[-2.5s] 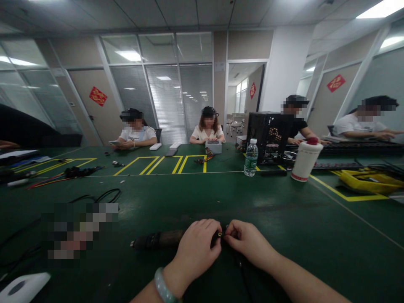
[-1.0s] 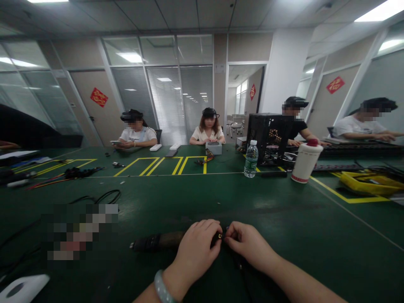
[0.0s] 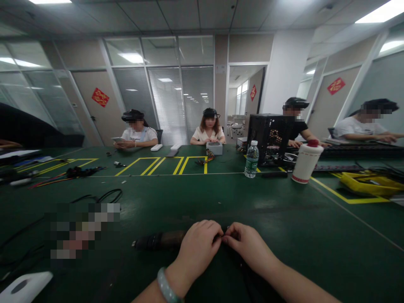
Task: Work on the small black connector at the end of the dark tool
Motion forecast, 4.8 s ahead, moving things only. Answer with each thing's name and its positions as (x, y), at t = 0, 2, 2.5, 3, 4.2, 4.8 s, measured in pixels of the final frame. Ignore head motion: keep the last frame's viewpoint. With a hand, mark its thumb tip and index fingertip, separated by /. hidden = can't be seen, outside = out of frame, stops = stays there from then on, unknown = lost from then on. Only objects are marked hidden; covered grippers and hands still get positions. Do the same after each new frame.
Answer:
dark corded electric screwdriver: (181, 238) hidden hidden (309, 224) (189, 232) (186, 238)
left hand: (218, 237)/(222, 238) (228, 255)/(233, 234) (228, 254)/(232, 234) (230, 253)/(235, 230) (221, 238)/(223, 221) (217, 242)/(220, 231)

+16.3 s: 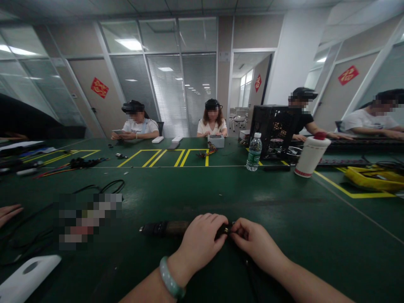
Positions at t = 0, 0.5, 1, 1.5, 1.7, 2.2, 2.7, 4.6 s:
dark corded electric screwdriver: (187, 228) (187, 229) (187, 228) (187, 228) (186, 228) (186, 229) (186, 229) (395, 215)
left hand: (224, 233)/(227, 228) (223, 234)/(226, 231) (223, 234)/(225, 231) (223, 233)/(227, 230) (223, 233)/(226, 231) (225, 234)/(226, 231) (223, 234)/(226, 231) (228, 243)/(235, 226)

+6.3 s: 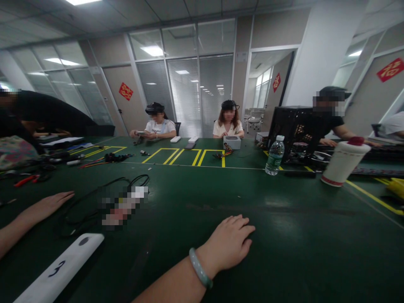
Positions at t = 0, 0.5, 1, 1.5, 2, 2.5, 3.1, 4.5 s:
dark corded electric screwdriver: hidden (271, 219) (216, 226) (218, 226) (220, 226) (216, 226) (214, 225) (214, 237)
left hand: (254, 243)/(259, 228) (260, 243)/(266, 220) (246, 222)/(245, 204) (249, 235)/(248, 219) (250, 238)/(253, 224) (248, 236)/(251, 228) (245, 234)/(251, 226) (249, 242)/(250, 239)

